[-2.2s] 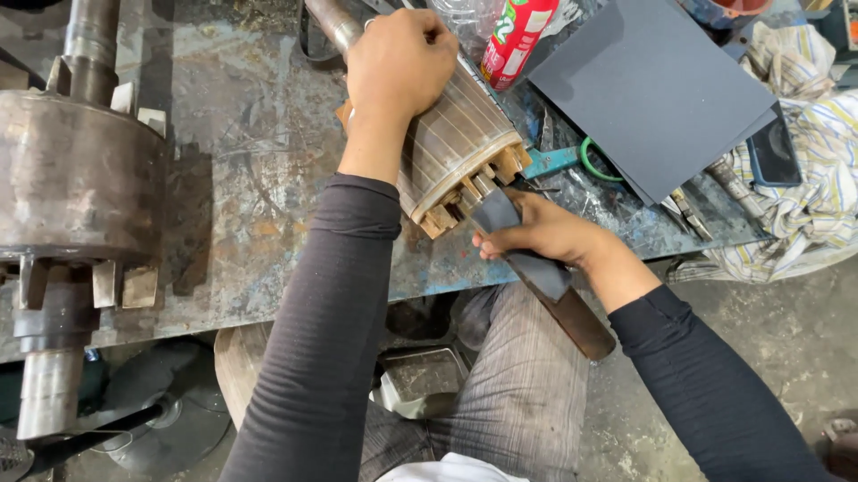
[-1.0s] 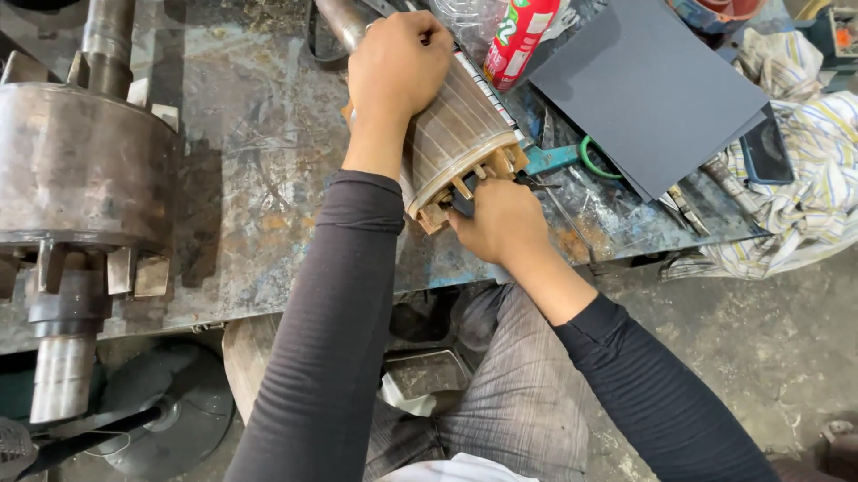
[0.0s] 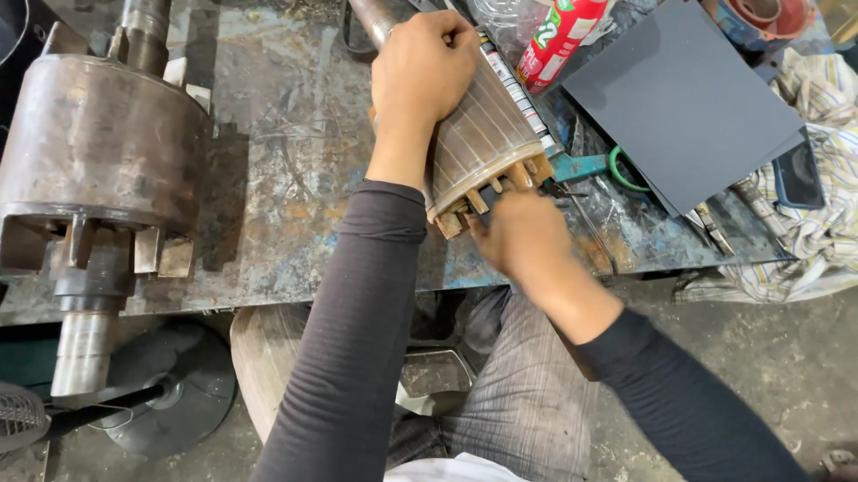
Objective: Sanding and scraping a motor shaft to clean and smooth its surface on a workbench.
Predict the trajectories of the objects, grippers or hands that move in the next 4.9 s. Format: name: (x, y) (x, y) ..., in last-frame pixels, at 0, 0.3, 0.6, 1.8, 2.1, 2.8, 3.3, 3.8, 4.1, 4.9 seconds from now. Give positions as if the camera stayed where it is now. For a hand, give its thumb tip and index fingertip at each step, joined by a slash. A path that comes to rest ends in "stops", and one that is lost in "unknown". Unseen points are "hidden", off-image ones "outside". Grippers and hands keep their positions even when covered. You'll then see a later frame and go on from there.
folded gray sandpaper: (501, 214) (500, 213) (532, 254) (532, 255) (494, 218) (513, 266) (520, 262) (497, 219) (530, 243) (530, 240)
striped motor rotor with shaft and copper-colored fins: (479, 149) (479, 148) (475, 148) (473, 144) (464, 145) (455, 148) (466, 140) (478, 144) (485, 139) (492, 140)
left hand: (460, 39)/(468, 59) (463, 37)/(477, 55) (465, 39)/(479, 55) (458, 38)/(469, 61) (441, 45)/(464, 49) (422, 37)/(449, 46) (451, 41)/(464, 47) (459, 34)/(445, 52) (478, 23)/(476, 53) (486, 23)/(482, 37)
right hand: (466, 220)/(507, 246) (471, 220)/(508, 229) (494, 238)/(495, 240) (487, 242)/(499, 238) (477, 234)/(506, 220) (473, 259)/(518, 197) (473, 245)/(518, 246) (474, 226)/(508, 228) (486, 227)/(490, 226) (489, 210)/(500, 206)

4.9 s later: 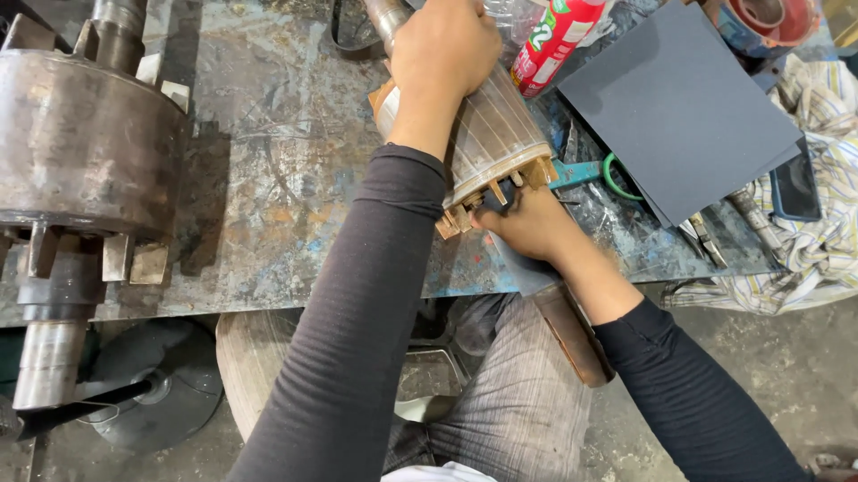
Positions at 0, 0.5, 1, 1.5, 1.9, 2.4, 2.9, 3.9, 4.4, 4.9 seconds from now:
folded gray sandpaper: (519, 246) (512, 250) (513, 250) (512, 251) (510, 249) (503, 241) (519, 240) (504, 260) (518, 276) (523, 282)
left hand: (477, 21)/(474, 35) (463, 27)/(465, 52) (465, 25)/(472, 53) (463, 26)/(470, 56) (461, 27)/(467, 55) (461, 27)/(447, 44) (462, 28)/(456, 53) (446, 35)/(463, 51) (447, 38)/(463, 53) (447, 35)/(467, 39)
right hand: (477, 216)/(489, 210) (469, 221)/(514, 227) (469, 214)/(511, 226) (475, 218)/(505, 176) (489, 237)/(517, 224) (474, 221)/(515, 220) (481, 219)/(482, 218) (477, 261)/(525, 207) (490, 280)/(526, 259) (494, 283)/(528, 263)

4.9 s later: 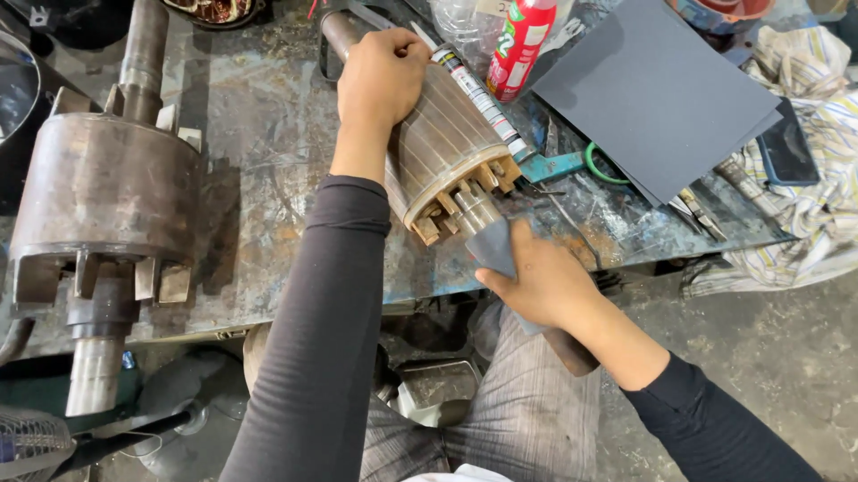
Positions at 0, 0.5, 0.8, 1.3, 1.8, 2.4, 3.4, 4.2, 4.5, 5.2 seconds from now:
folded gray sandpaper: (508, 270) (499, 264) (503, 267) (494, 254) (477, 237) (516, 267) (511, 248) (502, 252) (504, 249) (530, 269)
left hand: (408, 55)/(430, 57) (405, 57)/(426, 63) (405, 61)/(411, 75) (408, 58)/(431, 67) (410, 57)/(431, 70) (417, 52)/(430, 68) (435, 47)/(440, 68) (425, 47)/(436, 65) (418, 52)/(430, 69) (409, 53)/(427, 68)
right hand: (479, 273)/(512, 253) (469, 266)/(500, 241) (478, 275)/(511, 252) (477, 264)/(510, 237) (449, 237)/(493, 186) (473, 234)/(508, 210) (471, 211)/(525, 230) (465, 219)/(518, 226) (463, 213)/(518, 232) (488, 225)/(515, 267)

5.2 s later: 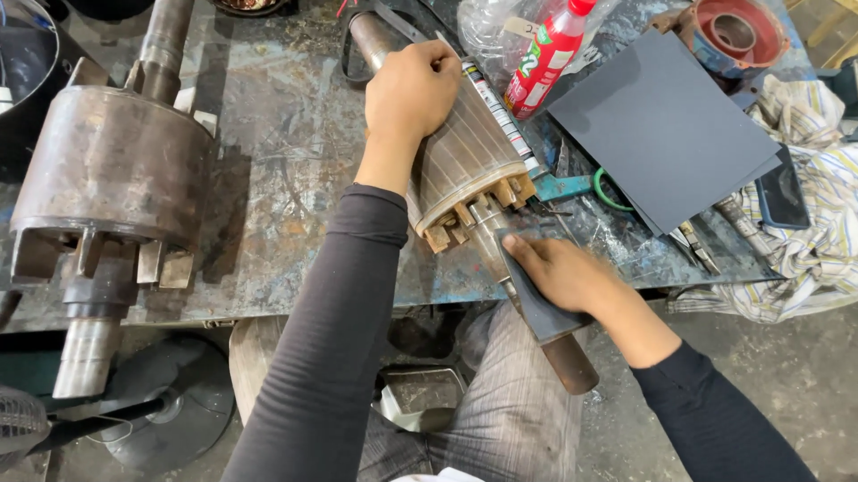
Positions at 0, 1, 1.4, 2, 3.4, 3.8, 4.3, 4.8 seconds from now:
folded gray sandpaper: (542, 287) (492, 260) (483, 261) (506, 289) (642, 380) (656, 431) (637, 428) (613, 398)
left hand: (442, 66)/(457, 82) (428, 68)/(451, 73) (420, 66)/(443, 72) (424, 66)/(447, 71) (444, 66)/(426, 82) (458, 63)/(442, 59) (464, 77)/(451, 70) (450, 163)/(443, 152)
right hand: (505, 240)/(526, 283) (459, 239)/(496, 257) (450, 243)/(494, 254) (477, 283)/(507, 263) (614, 352)/(607, 330) (655, 394)/(628, 380) (635, 402)/(618, 387) (581, 408)/(607, 348)

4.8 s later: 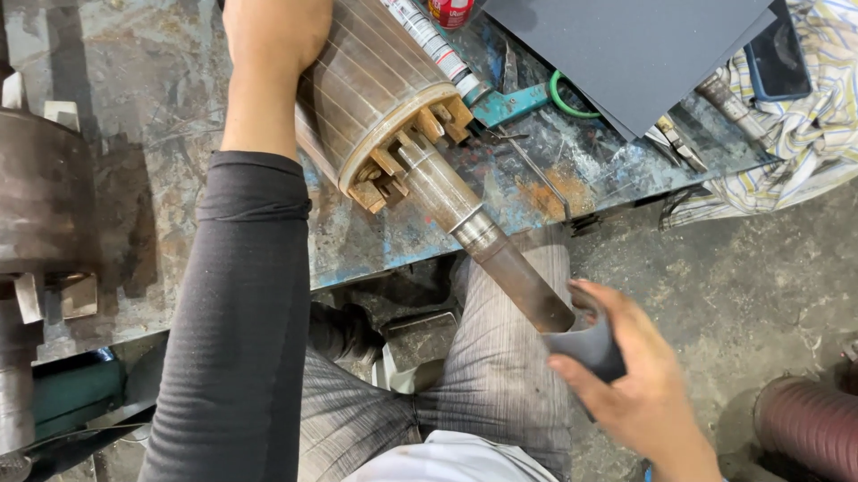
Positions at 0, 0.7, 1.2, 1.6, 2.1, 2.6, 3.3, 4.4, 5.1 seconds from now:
folded gray sandpaper: (587, 343) (450, 196) (464, 211) (457, 218) (474, 158) (612, 282) (583, 313) (441, 182) (423, 172)
striped motor rotor with shaft and copper-colored fins: (383, 94) (392, 93) (399, 92) (391, 94) (383, 87) (391, 85) (404, 81) (388, 92) (389, 90)
right hand: (553, 359)/(577, 288) (418, 192)/(465, 143) (435, 204)/(474, 140) (427, 246)/(463, 153) (448, 194)/(461, 129) (605, 292)/(621, 222) (555, 334)/(581, 267) (430, 203)/(445, 137) (409, 191)/(435, 132)

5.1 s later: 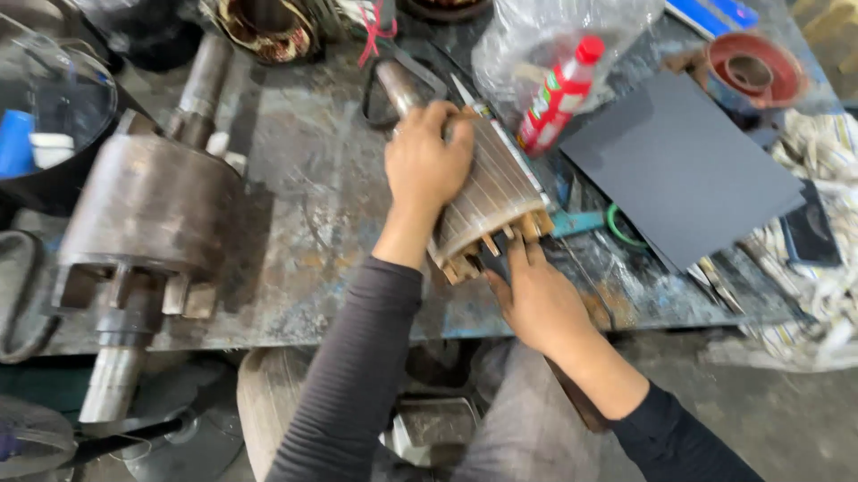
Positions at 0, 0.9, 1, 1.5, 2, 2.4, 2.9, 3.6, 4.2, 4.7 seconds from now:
folded gray sandpaper: (499, 265) (501, 272) (511, 292) (518, 321) (481, 328) (468, 325) (459, 292) (481, 310) (485, 290) (485, 315)
striped motor rotor with shaft and copper-colored fins: (484, 198) (477, 196) (473, 195) (463, 203) (430, 216) (420, 224) (431, 218) (444, 211) stops
left hand: (463, 126)/(457, 122) (445, 123)/(453, 121) (438, 125)/(447, 121) (412, 143)/(425, 124) (363, 163)/(372, 140) (427, 155)/(418, 132) (451, 150)/(437, 130) (490, 144)/(458, 128) stops
right hand: (485, 278)/(513, 236) (488, 284)/(512, 266) (495, 307)/(521, 259) (493, 312)/(514, 282) (461, 320)/(491, 287) (445, 324)/(469, 291) (443, 303)/(470, 290) (468, 330)/(502, 282) (470, 308)/(477, 266) (476, 355)/(471, 301)

